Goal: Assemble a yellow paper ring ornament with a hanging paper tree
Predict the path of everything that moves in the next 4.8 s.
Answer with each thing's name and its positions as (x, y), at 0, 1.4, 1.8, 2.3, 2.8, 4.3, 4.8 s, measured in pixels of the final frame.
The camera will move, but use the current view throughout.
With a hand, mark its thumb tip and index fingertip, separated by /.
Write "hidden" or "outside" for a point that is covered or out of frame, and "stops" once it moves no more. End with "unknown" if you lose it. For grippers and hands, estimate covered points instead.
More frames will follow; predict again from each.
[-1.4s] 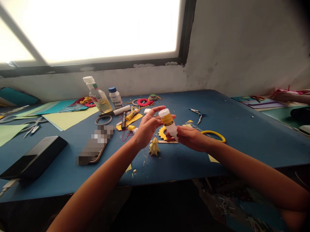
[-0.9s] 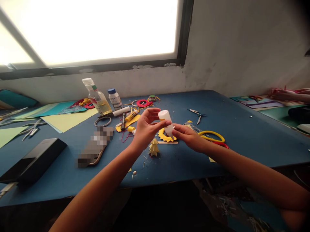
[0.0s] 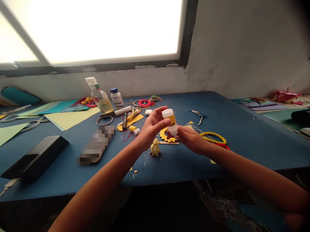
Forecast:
small glue bottle with yellow label: (171, 122) (171, 121) (168, 121) (167, 122) (167, 121) (164, 123) (166, 129)
left hand: (170, 119)/(167, 110) (170, 118)/(171, 115) (172, 119)/(168, 116) (172, 119)/(167, 116) (172, 119)/(167, 116) (160, 114)/(171, 118) (166, 116)/(169, 126)
right hand: (175, 127)/(166, 133) (178, 121)/(172, 130) (175, 130)/(175, 127) (177, 128)/(176, 129) (181, 123)/(180, 125) (185, 118)/(182, 108) (177, 133)/(173, 130)

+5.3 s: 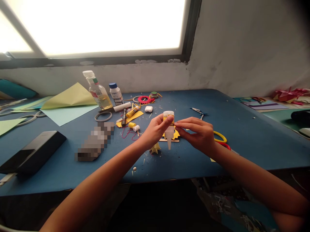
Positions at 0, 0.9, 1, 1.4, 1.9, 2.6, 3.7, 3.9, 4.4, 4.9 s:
small glue bottle with yellow label: (169, 128) (170, 128) (170, 128) (169, 127) (168, 124) (168, 123) (167, 122) (168, 121) (168, 123) (168, 124)
left hand: (174, 115)/(171, 124) (180, 116)/(172, 123) (179, 115)/(172, 123) (177, 115)/(171, 123) (178, 120)/(167, 121) (179, 120)/(166, 121) (177, 118)/(165, 120) (178, 117)/(168, 118) (174, 115)/(169, 120) (168, 113)/(171, 122)

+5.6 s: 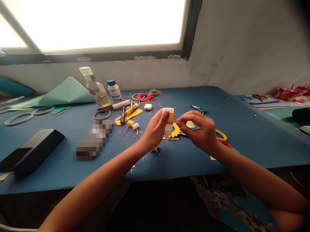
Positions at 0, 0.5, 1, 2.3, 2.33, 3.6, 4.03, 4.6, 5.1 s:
small glue bottle with yellow label: (168, 123) (167, 123) (168, 123) (181, 119) (182, 117) (177, 113) (178, 112) (173, 112) (180, 107)
left hand: (168, 110)/(172, 120) (165, 105)/(174, 117) (167, 106)/(176, 118) (185, 112)/(186, 111) (186, 111)/(187, 110) (177, 79)/(187, 88) (175, 64)/(194, 81) unknown
right hand: (178, 123)/(178, 125) (183, 115)/(180, 111) (176, 126)/(172, 126) (183, 91)/(172, 99) (184, 87)/(171, 96) (177, 70)/(161, 72) unknown

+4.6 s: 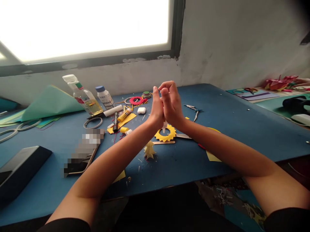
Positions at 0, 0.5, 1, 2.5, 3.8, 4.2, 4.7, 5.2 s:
small glue bottle with yellow label: (164, 117) (172, 110) (170, 112) (170, 117) (171, 121) (175, 118) (166, 116) (160, 121)
yellow spiky paper ring: (165, 133) (165, 133) (165, 133) (165, 133) (165, 133) (164, 134) (153, 131) (150, 133)
right hand: (164, 87)/(160, 91) (165, 113)/(177, 117) (167, 115)/(169, 117) (166, 113)/(164, 111) (170, 124)/(164, 114) (171, 117)/(169, 116) (162, 116)/(162, 116) (156, 121)/(156, 120)

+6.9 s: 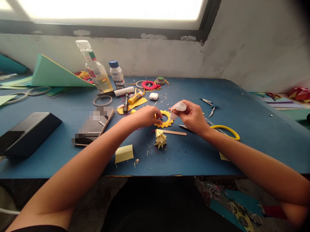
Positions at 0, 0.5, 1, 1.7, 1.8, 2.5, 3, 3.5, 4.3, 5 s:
left hand: (162, 124)/(161, 120) (163, 124)/(162, 120) (163, 124)/(161, 120) (161, 123)/(161, 120) (162, 123)/(161, 120) (162, 123)/(161, 120) (162, 123)/(161, 120) (162, 123)/(162, 120) (175, 111)/(176, 111) (176, 108)/(177, 107)
right hand: (172, 111)/(172, 110) (172, 111)/(172, 110) (172, 111)/(173, 111) (172, 112)/(171, 111) (172, 112)/(171, 111) (172, 110)/(173, 110) (173, 110)/(173, 106) (173, 110)/(174, 105) (175, 108)/(171, 99) (174, 113)/(170, 100)

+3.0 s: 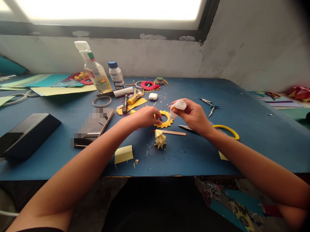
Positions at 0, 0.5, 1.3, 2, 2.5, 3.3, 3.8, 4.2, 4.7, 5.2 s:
left hand: (162, 124)/(161, 120) (162, 124)/(161, 120) (174, 111)/(175, 112) (175, 108)/(176, 107) (174, 108)/(178, 107) (176, 113)/(173, 116) (174, 112)/(171, 115) (173, 111)/(173, 114) (175, 111)/(175, 113) (173, 110)/(171, 102)
right hand: (172, 110)/(172, 106) (172, 110)/(173, 106) (174, 108)/(170, 99) (173, 114)/(169, 101) (172, 111)/(172, 98) (172, 109)/(173, 103) (172, 110)/(173, 105) (173, 108)/(175, 104) (173, 108)/(175, 104) (176, 105)/(179, 100)

